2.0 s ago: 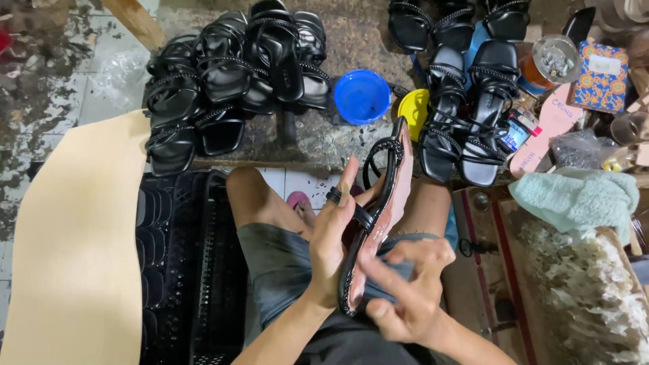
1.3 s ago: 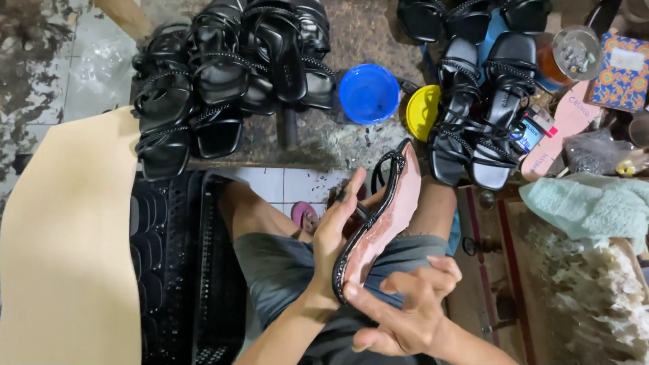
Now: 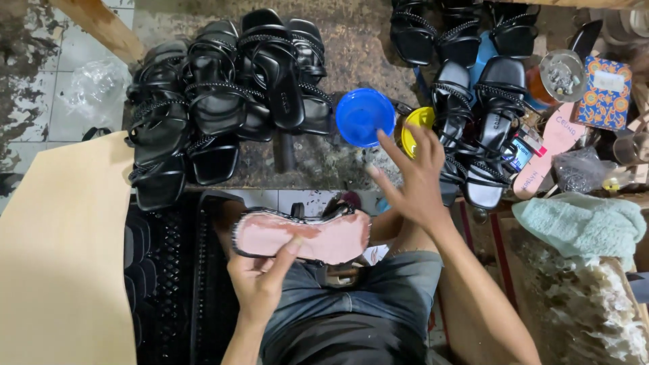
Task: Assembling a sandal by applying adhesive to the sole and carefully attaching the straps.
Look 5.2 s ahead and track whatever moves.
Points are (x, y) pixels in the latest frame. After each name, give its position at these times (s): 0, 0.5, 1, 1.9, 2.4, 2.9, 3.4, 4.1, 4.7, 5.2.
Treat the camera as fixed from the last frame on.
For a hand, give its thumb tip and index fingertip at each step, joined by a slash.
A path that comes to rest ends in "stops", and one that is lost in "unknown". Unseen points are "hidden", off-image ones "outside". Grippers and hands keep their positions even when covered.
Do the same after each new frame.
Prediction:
black strappy sandal with pink underside: (302, 235) (332, 244) (350, 265) (359, 281) (359, 285) (356, 293) (334, 288) (345, 300) (343, 308) (314, 297)
left hand: (297, 242)/(292, 237) (332, 257)/(295, 218) (352, 299)/(327, 245) (367, 303)/(346, 252) (366, 302)/(347, 254) (368, 309)/(361, 245) (337, 284)/(321, 231) (341, 307)/(342, 249) (349, 322)/(347, 259) (328, 290)/(312, 241)
right hand: (372, 168)/(378, 137) (385, 169)/(363, 167) (348, 327)/(342, 267) (374, 352)/(349, 298) (391, 328)/(373, 266) (384, 346)/(364, 280) (354, 144)/(363, 124) (372, 316)/(352, 263) (360, 345)/(349, 291) (363, 157)/(372, 128)

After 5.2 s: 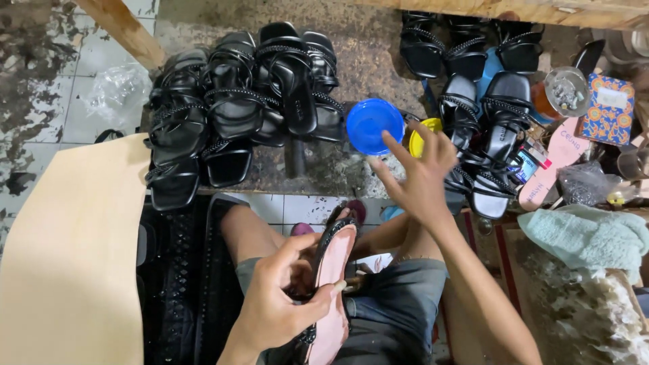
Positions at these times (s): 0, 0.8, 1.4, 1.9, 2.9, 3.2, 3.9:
black strappy sandal with pink underside: (328, 294) (353, 297) (356, 308) (357, 304) (341, 304) (319, 287) (323, 280)
left hand: (341, 288)/(326, 241) (357, 308)/(361, 247) (359, 320)/(367, 263) (357, 320)/(368, 260) (339, 292)/(352, 273) (298, 255)/(305, 273) (285, 262)/(283, 284)
right hand: (375, 162)/(384, 136) (390, 305)/(369, 255) (394, 326)/(381, 270) (396, 336)/(378, 284) (389, 253)/(396, 197) (385, 191)/(389, 155) (411, 204)/(391, 184)

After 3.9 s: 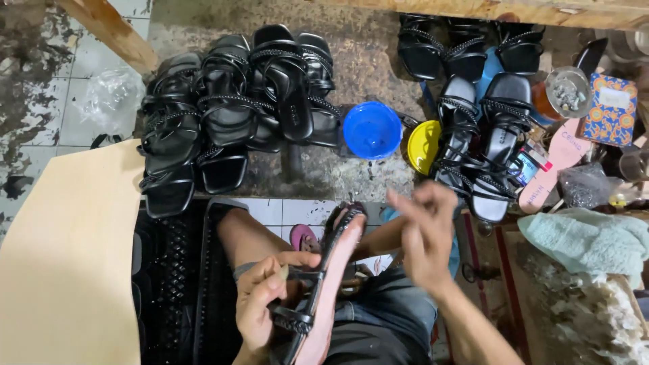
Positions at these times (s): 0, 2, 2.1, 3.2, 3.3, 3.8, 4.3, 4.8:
black strappy sandal with pink underside: (319, 294) (332, 309) (332, 308) (349, 316) (348, 316) (347, 314) (344, 312) (337, 310)
left hand: (280, 276)/(279, 299) (293, 298)/(289, 332) (288, 301)/(285, 332) (312, 317)/(303, 341) (315, 315)/(302, 342) (315, 313)/(300, 343) (313, 306)/(302, 338) (295, 292)/(315, 304)
right hand: (409, 215)/(388, 194) (392, 175)/(399, 154) (370, 154)/(381, 133) (378, 346)/(363, 297) (376, 346)/(363, 299) (377, 343)/(364, 296) (364, 334)/(363, 287) (361, 329)/(355, 281)

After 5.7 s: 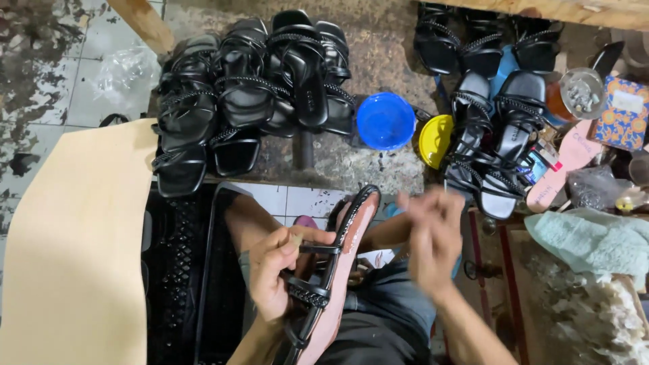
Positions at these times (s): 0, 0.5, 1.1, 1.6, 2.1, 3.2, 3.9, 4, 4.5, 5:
black strappy sandal with pink underside: (330, 279) (357, 296) (353, 295) (351, 290) (339, 271) (373, 268) (381, 279) stops
left hand: (290, 244)/(298, 267) (316, 277)/(305, 300) (315, 269)/(315, 294) (307, 251)/(315, 241) (304, 255)/(330, 255) (342, 280)/(362, 265) (354, 299)/(363, 305) (353, 297)/(365, 296) (352, 296)/(356, 312) (351, 296)/(368, 287)
right hand: (416, 223)/(397, 199) (390, 335)/(368, 290) (388, 344)/(369, 301) (410, 240)/(430, 175) (390, 210)/(396, 163) (396, 309)/(380, 259) (405, 329)/(388, 281) (408, 336)/(387, 291) (411, 353)/(383, 313) (396, 360)/(392, 297)

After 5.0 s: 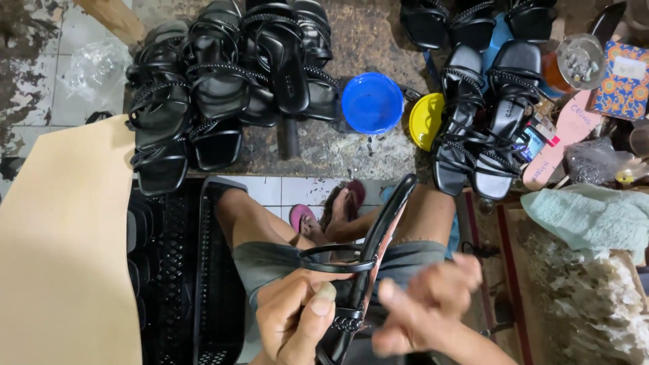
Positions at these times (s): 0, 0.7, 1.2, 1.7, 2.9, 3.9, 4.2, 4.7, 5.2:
black strappy sandal with pink underside: (363, 274) (363, 275) (311, 260) (308, 262) (351, 267) (346, 264) (321, 258) (314, 250) (338, 253)
left hand: (325, 295)/(346, 282) (326, 292)/(350, 277) (270, 249)/(307, 237) (270, 249)/(304, 241) (309, 275)/(338, 261) (310, 257)/(340, 249) (290, 239)/(320, 228) (280, 231)/(313, 220) (302, 245)/(328, 228)
right hand: (379, 355)/(375, 290) (375, 337)/(368, 279) (386, 145)/(392, 121) (379, 151)/(370, 150) (378, 353)/(368, 298) (359, 348)/(351, 286) (391, 189)/(404, 172) (379, 150)/(373, 148) (355, 336)/(340, 280)

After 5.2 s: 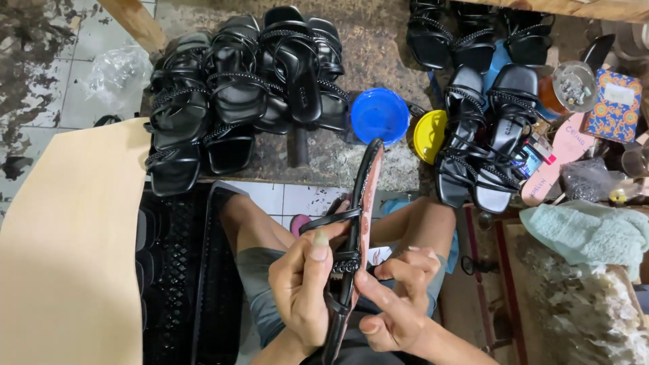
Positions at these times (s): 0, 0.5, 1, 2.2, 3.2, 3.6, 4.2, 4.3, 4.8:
black strappy sandal with pink underside: (355, 249) (351, 248) (330, 240) (361, 243) (357, 245) (343, 250) (348, 239) (360, 244) (365, 248)
left hand: (322, 240)/(344, 226) (322, 251)/(337, 248) (304, 224)/(329, 217) (336, 224)/(358, 225) (334, 226)/(355, 226) (312, 257)/(316, 238) (329, 278)/(329, 251) (340, 285)/(347, 249) (350, 289)/(356, 253)
right hand: (370, 328)/(355, 277) (376, 325)/(360, 280) (391, 179)/(392, 156) (375, 313)/(364, 263) (371, 315)/(359, 269) (387, 142)/(394, 122) (418, 233)/(398, 206) (393, 320)/(367, 276) (380, 333)/(361, 296)

